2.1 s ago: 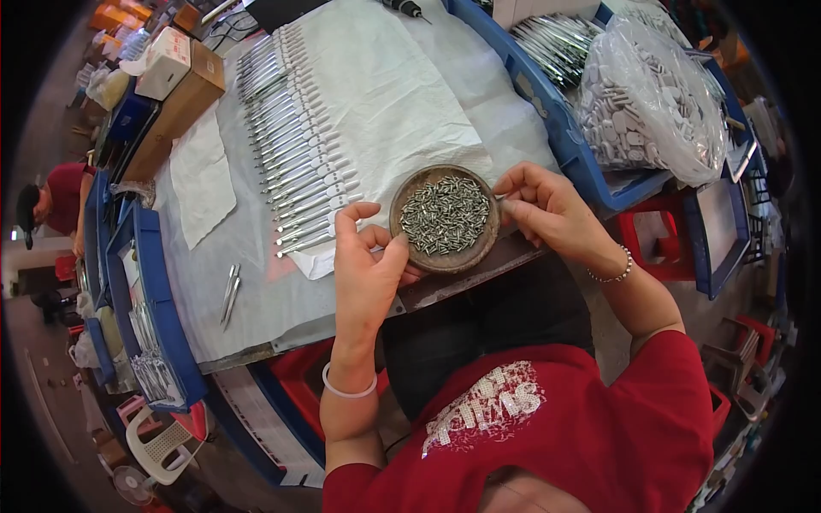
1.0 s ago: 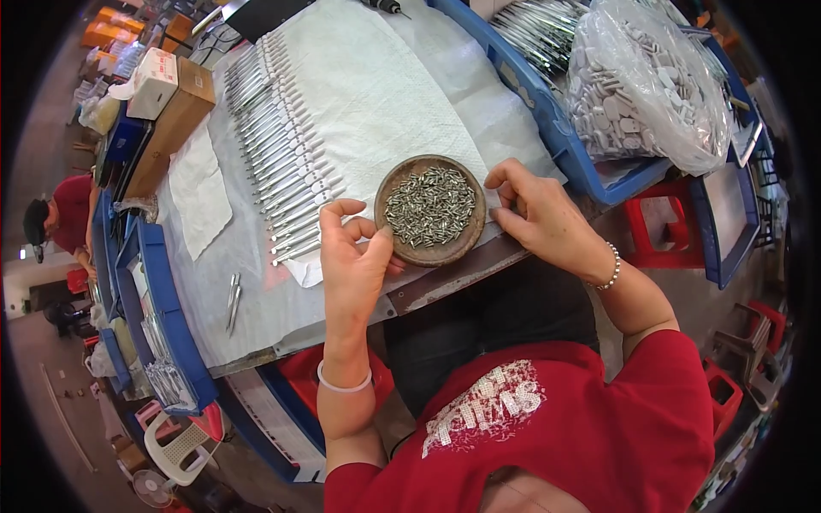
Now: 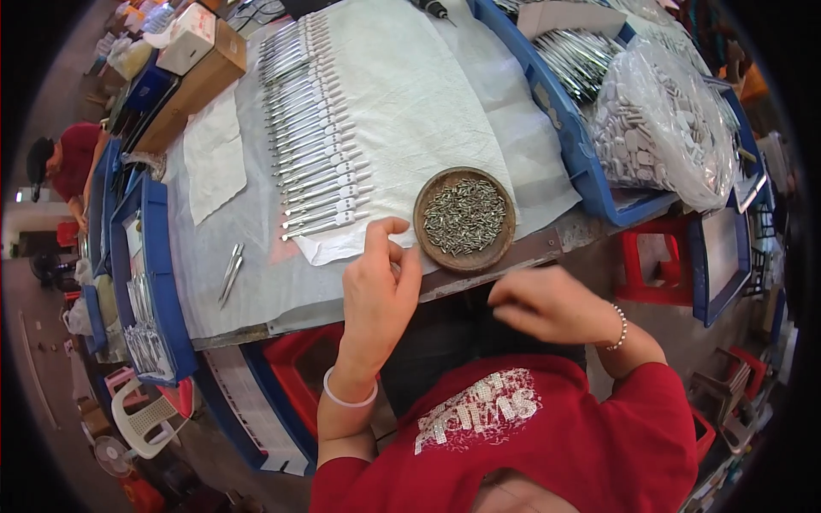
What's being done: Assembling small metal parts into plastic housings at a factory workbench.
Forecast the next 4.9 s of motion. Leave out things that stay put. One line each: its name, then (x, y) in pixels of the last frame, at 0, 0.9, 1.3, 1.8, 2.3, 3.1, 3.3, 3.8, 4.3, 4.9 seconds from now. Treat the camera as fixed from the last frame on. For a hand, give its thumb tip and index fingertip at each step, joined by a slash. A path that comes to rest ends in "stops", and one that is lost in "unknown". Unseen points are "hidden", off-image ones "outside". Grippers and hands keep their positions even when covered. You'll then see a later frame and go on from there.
silver compass leg: (228, 271) (228, 271) (228, 271) (228, 271) (228, 271) (247, 246) (246, 249) (238, 267) (237, 269) (223, 280)
left hand: (413, 253)/(405, 233) (399, 326)/(398, 309) outside (313, 510)/(316, 510) (403, 338)/(400, 335) (250, 253)/(241, 248) (250, 252)/(241, 250) (229, 248)/(227, 242) (240, 248)/(236, 246) (210, 244)/(210, 233)
right hand: (508, 315)/(505, 301) (469, 309)/(458, 292) (454, 311)/(454, 297) (457, 311)/(461, 298) (463, 307)/(463, 295) (460, 304)/(457, 293) (459, 301)/(457, 292) (458, 302)/(456, 294) (455, 303)/(455, 296) (451, 293)/(447, 281)

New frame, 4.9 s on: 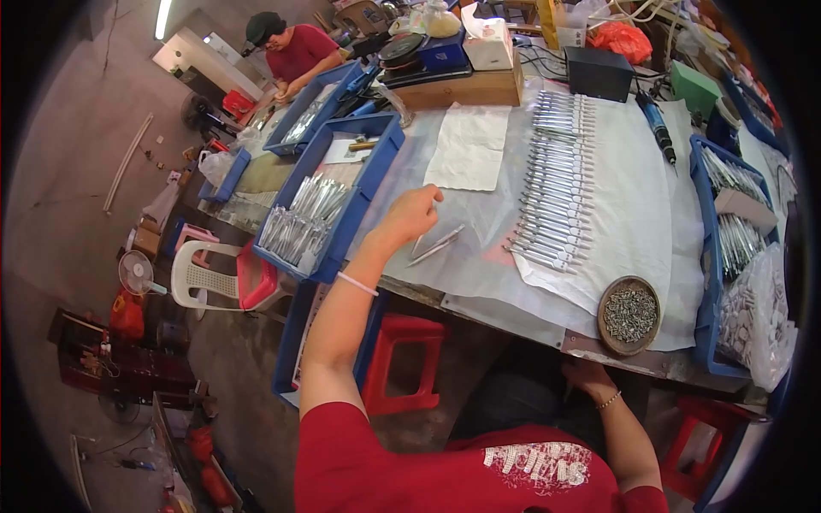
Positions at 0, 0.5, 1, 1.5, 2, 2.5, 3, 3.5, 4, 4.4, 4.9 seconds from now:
silver compass leg: (418, 241) (514, 325) (552, 370) (557, 403) (551, 415) (550, 415) (548, 401) (567, 404) (570, 442) (545, 411) (540, 410)
left hand: (431, 209)/(435, 201) (472, 304)/(471, 294) (510, 368)/(506, 364) (543, 412)/(547, 402) (553, 410)/(555, 408) (551, 403)/(553, 405) (537, 396)/(541, 391) (563, 402)/(567, 404) (570, 452)/(589, 442) (553, 415)/(566, 410) (549, 410)/(560, 409)
right hand: (561, 372)/(562, 362) (530, 407)/(530, 395) (578, 381)/(581, 353) (565, 393)/(565, 392) (558, 390)/(559, 393) (556, 383)/(556, 389) (579, 416)/(571, 406) (619, 419)/(614, 414) (552, 410)/(551, 397) (742, 282)/(742, 274) (714, 225)/(712, 221)

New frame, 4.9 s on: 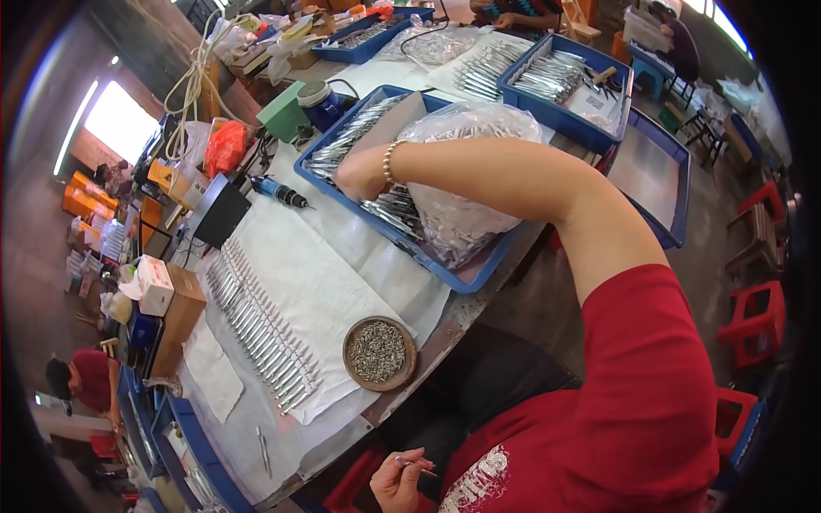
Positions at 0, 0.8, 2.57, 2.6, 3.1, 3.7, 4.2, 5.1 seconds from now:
silver compass leg: (416, 467) (429, 451) (448, 441) (448, 441) (413, 453) (404, 438) (426, 435) (438, 451)
silver compass leg with thumbscrew: hidden hidden hidden hidden (367, 196) (424, 447) (425, 434) (442, 450)
left hand: (418, 462)/(424, 452) (432, 443)/(438, 435) (450, 435)/(457, 428) (449, 435)/(456, 428) (404, 449)/(411, 434) (408, 448)/(405, 436) (428, 440)/(424, 435) (435, 438)/(436, 438)
right hand: (375, 189)/(373, 188) (382, 212)/(382, 212) (379, 206)/(379, 206) (378, 206)/(378, 205) (353, 181)/(357, 176) (425, 441)/(421, 433) (424, 436)/(422, 428) (420, 428)/(429, 425)

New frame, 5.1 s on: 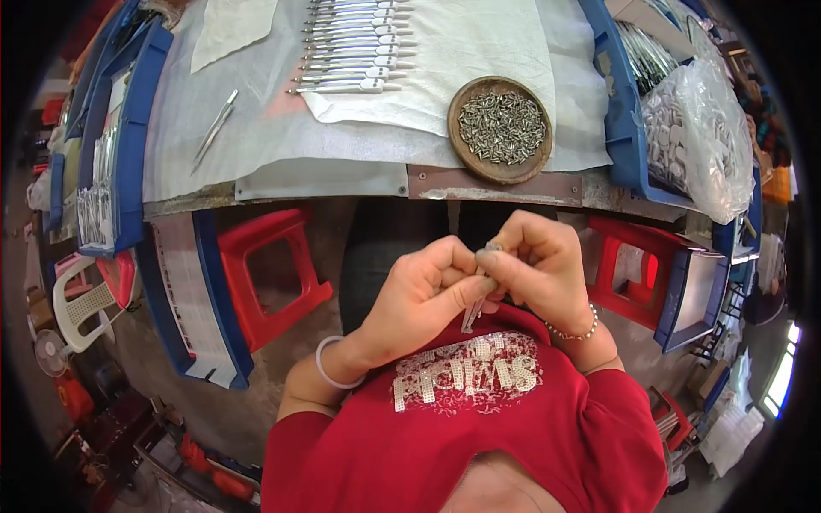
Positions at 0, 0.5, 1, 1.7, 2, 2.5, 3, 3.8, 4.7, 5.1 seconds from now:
silver compass leg: (473, 300) (465, 277) (455, 275) (464, 280) (487, 266) (509, 290) (506, 283) (511, 276) (485, 263) (474, 268)
silver compass leg with thumbscrew: (480, 303) (473, 278) (463, 277) (472, 282) (494, 271) (513, 296) (509, 289) (519, 275) (493, 264) (478, 271)
white plastic compass head: hidden hidden hidden hidden hidden hidden (732, 173) hidden (523, 236) (497, 254)
left hand: (483, 281)/(478, 280) (473, 242)/(474, 247) (465, 235)/(465, 243) (487, 244)/(481, 249) (486, 216)/(504, 238) (514, 261)/(523, 290) (506, 258)/(513, 285) (510, 264)/(520, 286) (495, 270)/(489, 244) (485, 273)/(482, 246)
right hand: (485, 254)/(496, 260) (469, 211)/(488, 227) (461, 204)/(479, 221) (484, 210)/(495, 228) (514, 215)/(521, 233) (523, 280)/(548, 243) (732, 183)/(733, 171) (713, 206)/(716, 182) (539, 248)/(538, 220) (506, 270)/(513, 241)

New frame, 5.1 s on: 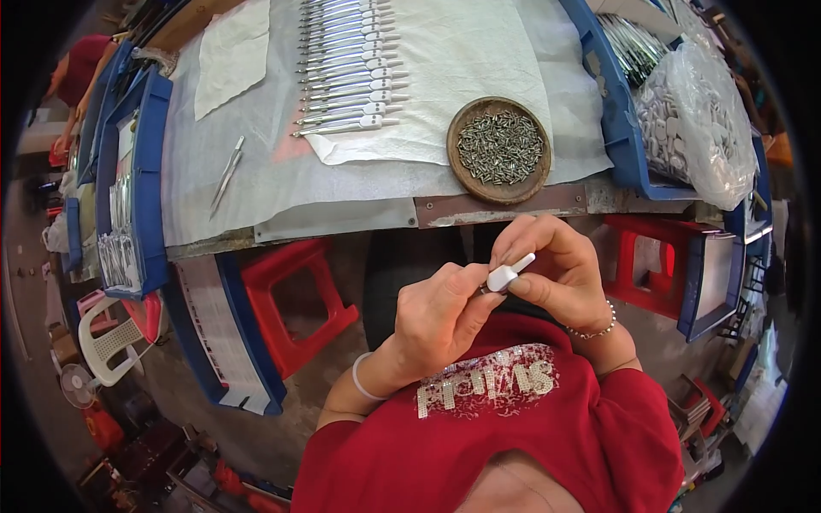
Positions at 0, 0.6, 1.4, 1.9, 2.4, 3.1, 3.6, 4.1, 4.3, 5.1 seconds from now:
silver compass leg: (485, 290) (475, 322) (473, 313) (473, 312) (458, 298) (470, 286) (445, 290) (460, 298) (460, 291) (483, 292)
silver compass leg with thumbscrew: (489, 292) (480, 324) (477, 314) (478, 313) (464, 299) (477, 286) (451, 291) (464, 299) (464, 292) (487, 295)
white plastic compass head: (504, 276) (493, 294) (487, 273) (488, 271) (470, 255) (478, 249) (455, 244) (469, 255) (472, 254) (498, 258)
small metal screw: hidden hidden hidden hidden hidden hidden (480, 246) (477, 264) (477, 261) (470, 268)
left hand: (496, 293)/(490, 269) (478, 282)/(500, 299) (464, 267)/(497, 282) (463, 264)/(495, 276) (447, 257)/(479, 269) (462, 256)/(487, 268) (434, 247)/(464, 259) (449, 258)/(470, 270) (452, 260)/(472, 265) (481, 266)/(505, 261)
right hand: (513, 290)/(517, 264) (501, 192)/(489, 217) (479, 160)/(468, 184) (472, 159)/(463, 182) (542, 139)/(540, 128) (521, 134)/(527, 130) (489, 246)/(490, 235) (481, 270)/(488, 257) (482, 270)/(491, 257) (504, 244)/(495, 242)

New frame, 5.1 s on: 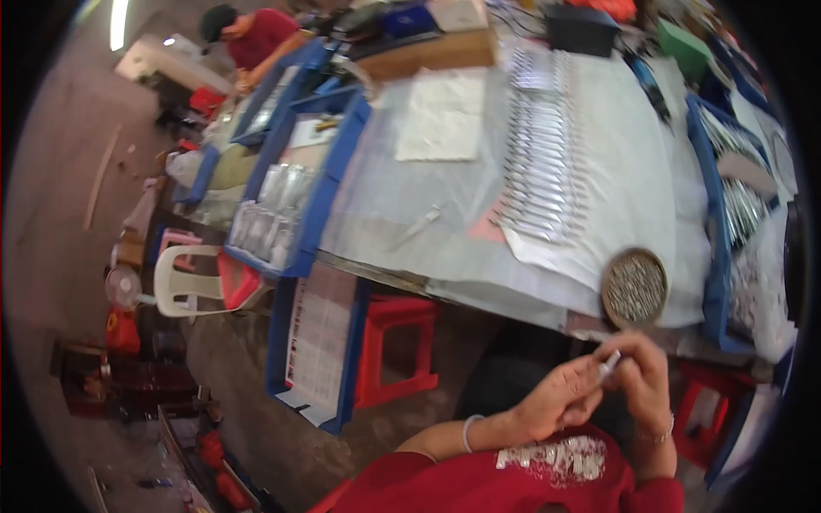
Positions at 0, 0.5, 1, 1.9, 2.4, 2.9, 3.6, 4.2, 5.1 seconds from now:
silver compass leg: (588, 391) (572, 393) (576, 385) (573, 382) (579, 389) (583, 403) (556, 397) (523, 405) (511, 89)
silver compass leg with thumbscrew: (590, 394) (574, 396) (581, 387) (576, 384) (581, 391) (585, 406) (560, 400) (525, 407) (511, 92)
white plastic compass head: (607, 368) (588, 370) (596, 361) (588, 356) (594, 365) (601, 386) (582, 367) (576, 354) (537, 92)
small metal screw: hidden hidden hidden (602, 372) (599, 370) (602, 387) (585, 368) hidden hidden
left hand: (595, 371)/(610, 372) (576, 365)/(590, 380) (587, 362)/(596, 375) (576, 351)/(589, 362) (582, 362)/(589, 372) (589, 382)/(605, 381) (568, 356)/(593, 366) (558, 364)/(579, 361) (469, 282)/(499, 265)
right hand: (616, 358)/(609, 355) (652, 297)/(658, 285) (650, 282)/(654, 279) (605, 379)/(613, 372) (601, 380)/(611, 371) (602, 390)/(597, 382) (634, 289)/(616, 309) (551, 410)/(564, 397) (547, 97)/(545, 91)

